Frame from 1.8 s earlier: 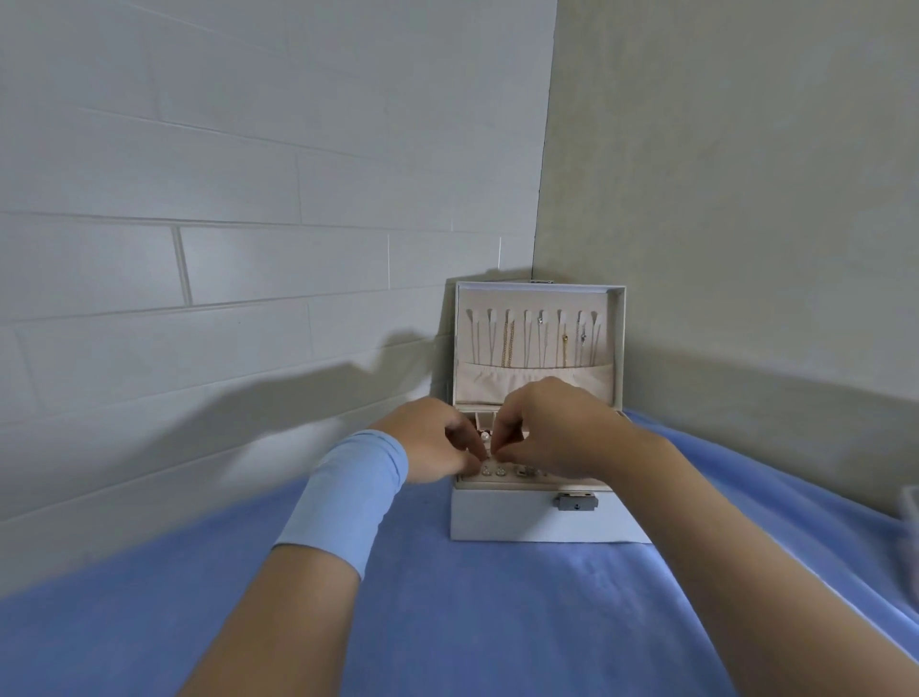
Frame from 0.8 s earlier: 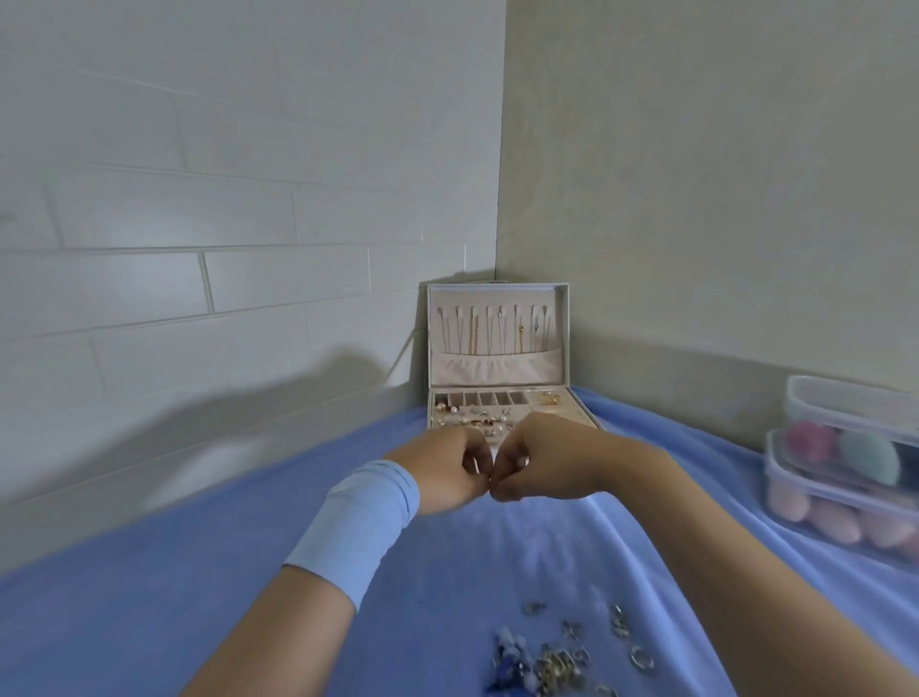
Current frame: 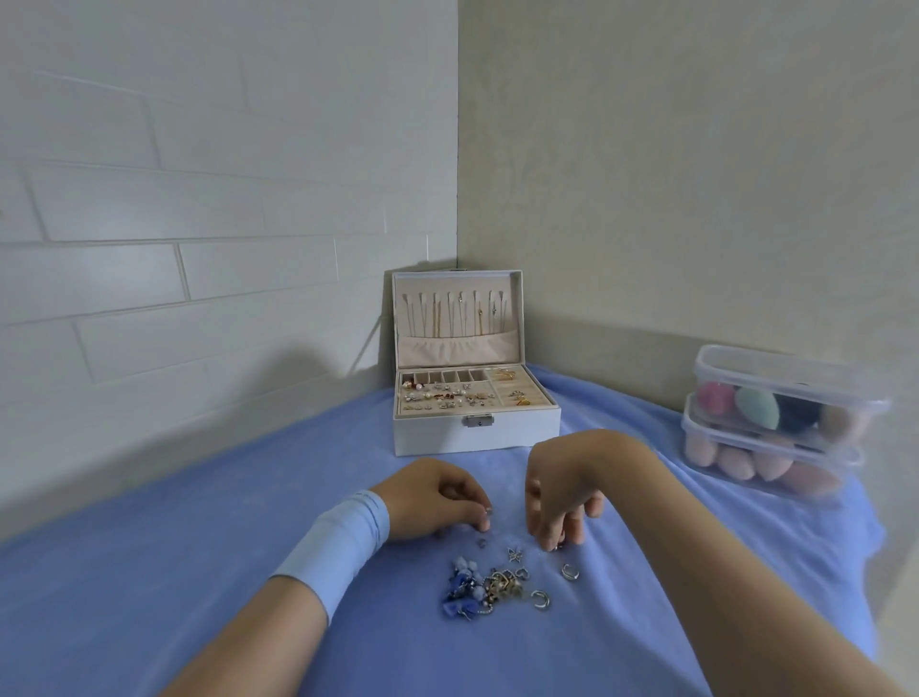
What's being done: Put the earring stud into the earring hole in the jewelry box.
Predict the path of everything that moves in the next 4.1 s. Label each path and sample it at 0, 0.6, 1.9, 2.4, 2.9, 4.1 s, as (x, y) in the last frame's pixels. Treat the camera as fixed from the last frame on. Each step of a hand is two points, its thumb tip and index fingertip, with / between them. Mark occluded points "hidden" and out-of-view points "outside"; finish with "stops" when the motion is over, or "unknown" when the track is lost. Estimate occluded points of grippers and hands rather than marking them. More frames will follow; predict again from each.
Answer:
small silver stud earring: (560, 545) (483, 501) (449, 352) (469, 352) (483, 385) (460, 347)
left hand: (485, 516)/(490, 513) (451, 474)/(456, 479) (447, 347)/(446, 357) (446, 349)/(455, 358) (453, 354)/(460, 356) (458, 346)/(456, 342)
right hand: (549, 542)/(540, 536) (486, 502)/(483, 493) (451, 357)/(448, 353) (472, 354)/(460, 346) (484, 389)/(481, 385) (465, 351)/(465, 348)

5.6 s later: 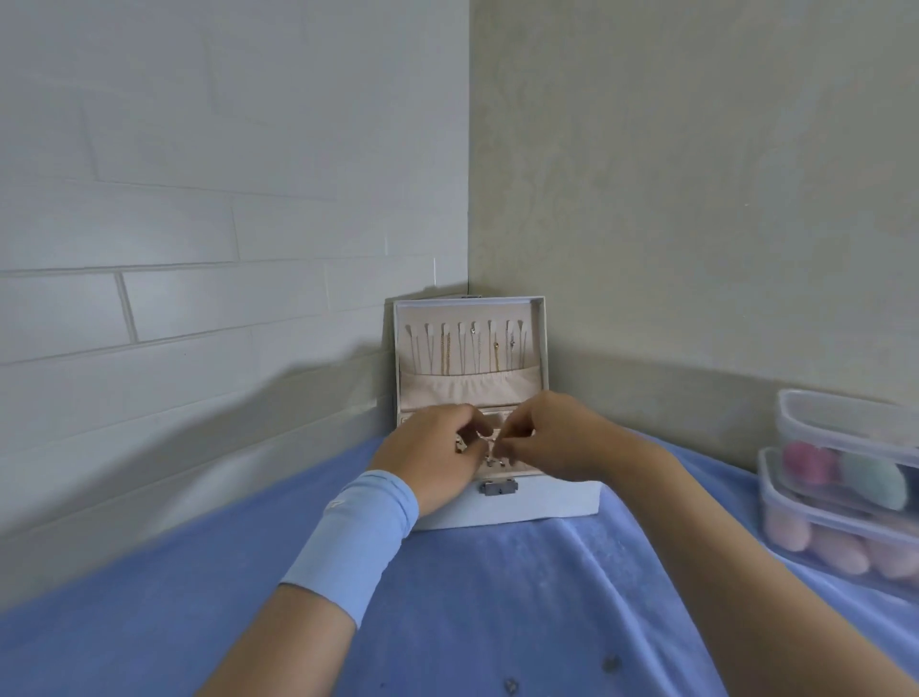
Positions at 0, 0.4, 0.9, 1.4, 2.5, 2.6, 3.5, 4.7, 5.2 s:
small round stud earring: (511, 685) (511, 685) (512, 686) (506, 631) (454, 384) (453, 384) (447, 395) (444, 400) (458, 378)
left hand: (483, 438)/(496, 434) (532, 641)/(519, 650) (523, 677)/(521, 676) (509, 620)/(501, 617) (456, 382)/(456, 394) (453, 382)/(454, 393) (443, 395)/(451, 400) (443, 399)/(447, 399) (452, 371)/(468, 383)
right hand: (494, 444)/(503, 463) (563, 648)/(573, 635) (575, 629)/(562, 629) (586, 688)/(584, 676) (459, 384)/(461, 381) (454, 383)/(459, 384) (458, 388)/(458, 386) (465, 400)/(451, 398) (467, 380)/(464, 379)

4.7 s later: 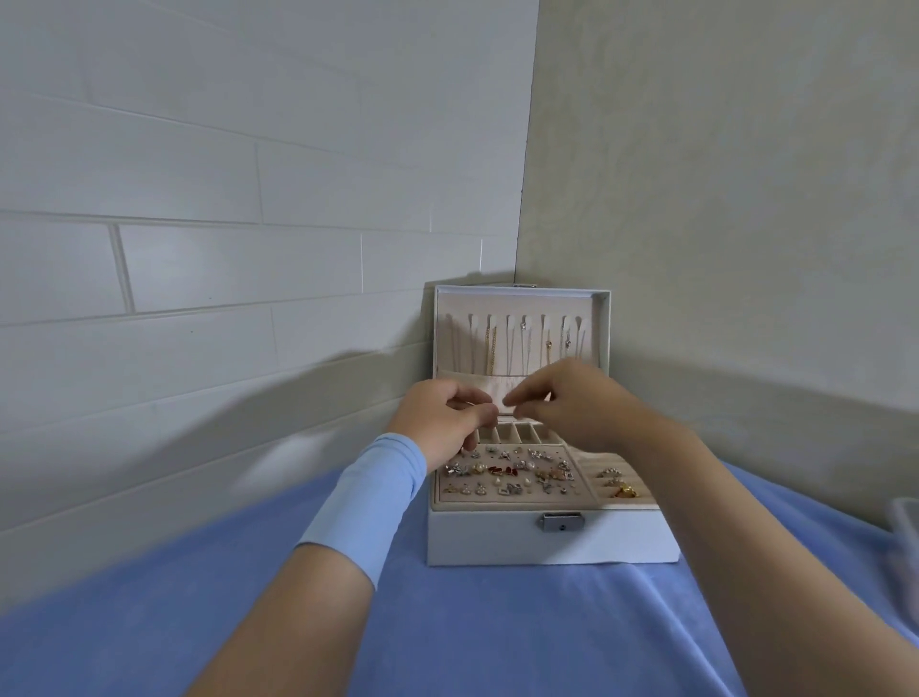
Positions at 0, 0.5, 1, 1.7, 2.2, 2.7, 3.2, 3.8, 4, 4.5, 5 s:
small round stud earring: (492, 407) (513, 382) (543, 442) (539, 442) hidden hidden hidden hidden hidden hidden hidden
blue beaded dangle earring: outside outside outside outside outside outside outside outside outside (498, 695) (489, 541)
left hand: (492, 407)/(497, 406) (507, 374)/(524, 389) (544, 456)/(544, 443) (550, 459)/(545, 444) (542, 453)/(543, 436) outside outside outside outside (485, 645)/(494, 659) (483, 501)/(486, 516)
right hand: (516, 408)/(499, 405) (524, 385)/(521, 384) (545, 438)/(544, 439) (543, 435)/(540, 443) (545, 438)/(546, 454) outside outside outside outside (542, 659)/(547, 660) (508, 522)/(520, 542)

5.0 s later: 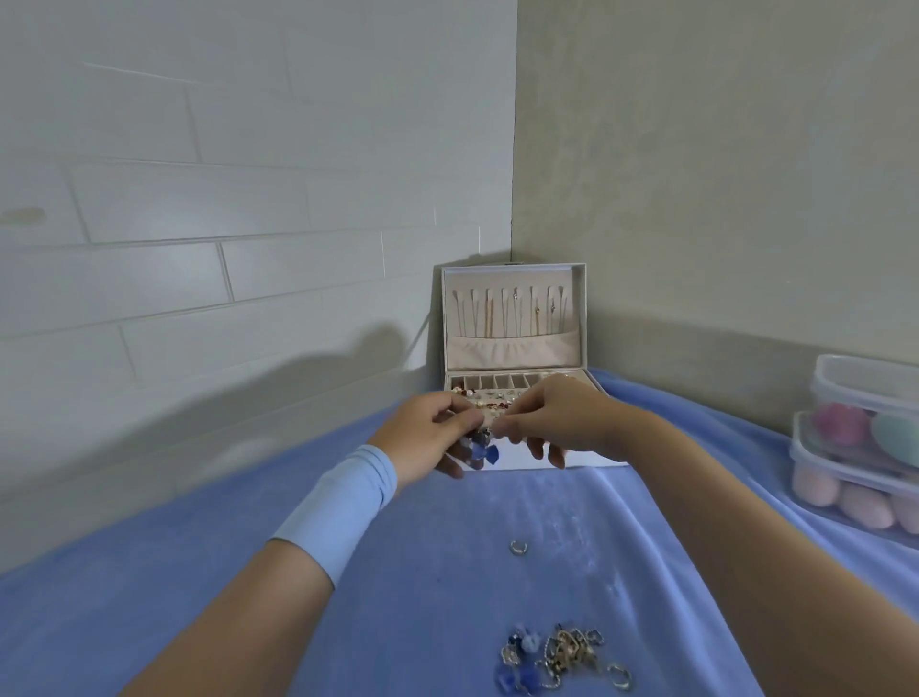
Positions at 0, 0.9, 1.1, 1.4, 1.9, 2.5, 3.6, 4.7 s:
blue beaded dangle earring: (484, 447) (496, 351) (496, 370) (484, 377) (469, 382) stops
left hand: (475, 415)/(478, 426) (485, 349)/(493, 341) (496, 361)/(492, 359) (483, 366)/(480, 370) (456, 364)/(462, 368) (456, 370)/(468, 376) (471, 377)/(483, 386) (467, 370)/(484, 378)
right hand: (492, 427)/(501, 441) (503, 347)/(503, 353) (499, 359)/(498, 366) (483, 364)/(480, 368) (468, 373)/(465, 369) (485, 361)/(477, 360) (486, 362)/(484, 372) (502, 357)/(495, 350)

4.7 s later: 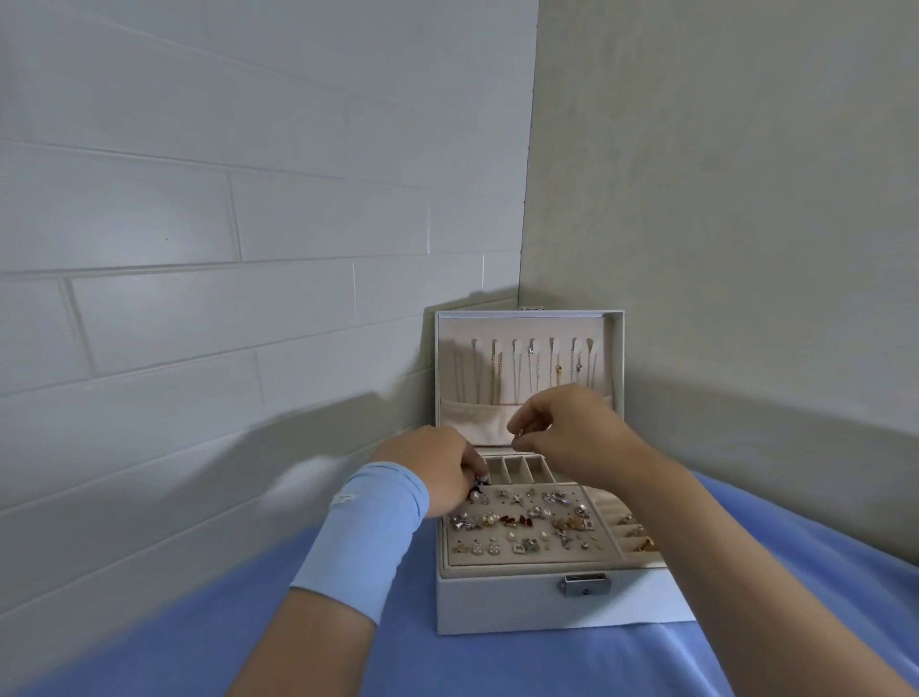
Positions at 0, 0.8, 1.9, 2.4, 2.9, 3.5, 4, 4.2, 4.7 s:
blue beaded dangle earring: hidden hidden hidden hidden outside outside outside (475, 685) (525, 460)
left hand: (470, 459)/(493, 469) (516, 413)/(520, 406) (550, 472)/(549, 470) (558, 497)/(555, 493) outside outside outside (482, 671)/(503, 645) (474, 445)/(498, 435)
right hand: (519, 441)/(509, 430) (528, 407)/(524, 407) (561, 484)/(571, 482) (547, 493)/(558, 513) outside outside outside outside/(479, 643) (529, 449)/(527, 439)

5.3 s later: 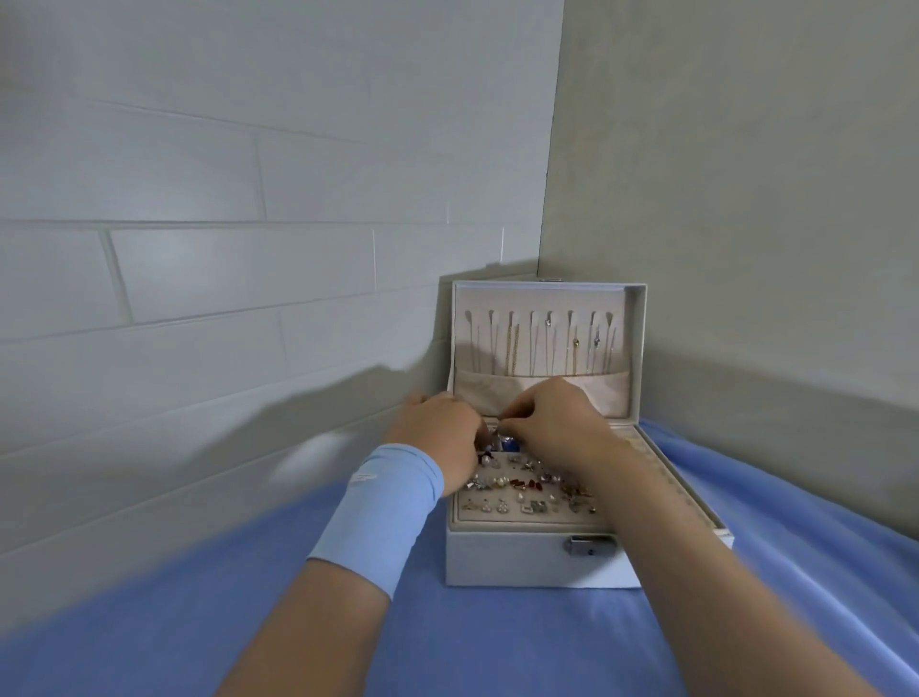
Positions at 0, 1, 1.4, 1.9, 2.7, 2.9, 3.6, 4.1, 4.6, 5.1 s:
silver hoop earring: hidden hidden hidden hidden outside outside hidden hidden (558, 526) (540, 399)
silver hoop earring: outside outside outside outside outside outside outside outside (545, 533) (530, 397)
left hand: (462, 431)/(494, 434) (465, 436)/(488, 441) (471, 441)/(487, 443) (485, 435)/(498, 443) outside outside outside outside (548, 559)/(548, 550) (534, 394)/(538, 396)
right hand: (499, 423)/(496, 425) (495, 428)/(518, 443) (503, 427)/(505, 433) (516, 421)/(499, 414) outside outside outside outside (575, 530)/(563, 540) (547, 401)/(544, 402)

